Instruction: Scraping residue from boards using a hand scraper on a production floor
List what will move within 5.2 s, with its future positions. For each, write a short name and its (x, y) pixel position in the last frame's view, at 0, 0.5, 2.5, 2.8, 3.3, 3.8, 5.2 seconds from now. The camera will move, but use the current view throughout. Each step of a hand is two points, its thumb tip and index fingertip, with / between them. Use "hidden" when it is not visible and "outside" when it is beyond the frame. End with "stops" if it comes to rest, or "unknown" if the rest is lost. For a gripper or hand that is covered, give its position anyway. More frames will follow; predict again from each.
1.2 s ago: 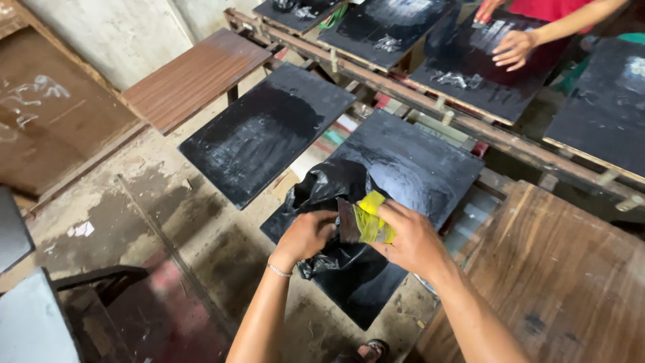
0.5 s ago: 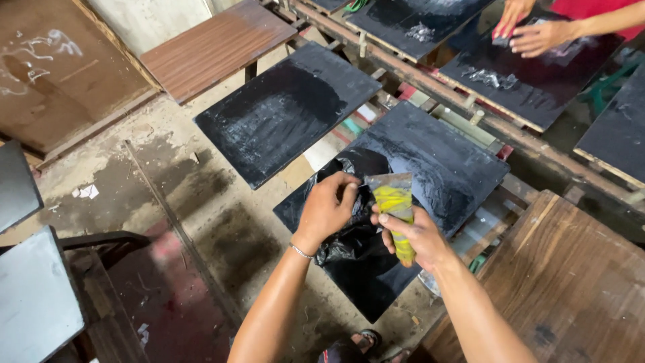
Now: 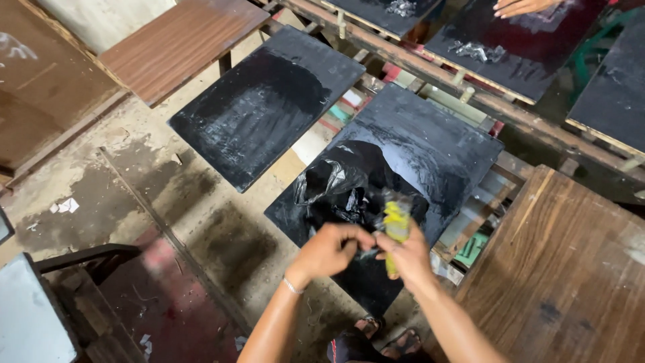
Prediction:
yellow-handled scraper: (396, 230) (466, 217) outside (561, 350) (561, 352) (565, 322) outside
black plastic bag: (355, 192) (375, 185) (368, 207) stops
left hand: (355, 242)/(371, 244) (345, 217)/(350, 180) (478, 346)/(480, 348) (471, 335)/(475, 335) (446, 323)/(453, 323) (443, 322)/(450, 320) outside/(500, 352)
right hand: (374, 233)/(387, 222) (436, 225)/(452, 207) outside outside/(548, 342) outside/(554, 341) (566, 333)/(565, 327) outside

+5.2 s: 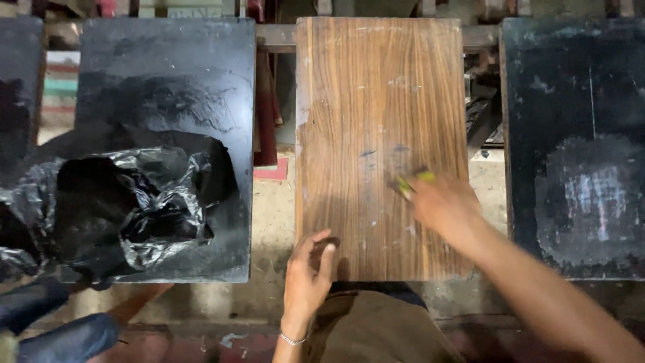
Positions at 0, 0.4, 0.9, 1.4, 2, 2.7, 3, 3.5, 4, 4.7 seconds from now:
yellow-handled scraper: (411, 183) (422, 168) (414, 151) (390, 143) (394, 154) (364, 146) (369, 146) (350, 135) (329, 124) (433, 220)
left hand: (330, 245)/(330, 232) (336, 227)/(338, 213) (330, 206)/(330, 193) (332, 185)/(331, 172) (326, 178)/(324, 165) (345, 117)/(343, 115) (349, 125)/(350, 122) (272, 166)/(278, 157) (101, 182)/(109, 179) (140, 209)/(151, 195)
right hand: (416, 192)/(414, 196) (431, 179)/(420, 167) (430, 165)/(409, 153) (396, 164)/(386, 154) (396, 173)/(388, 167) (370, 169)/(352, 147) (374, 174)/(356, 149) (347, 160)/(338, 126) (326, 144)/(324, 105) (430, 241)/(428, 215)

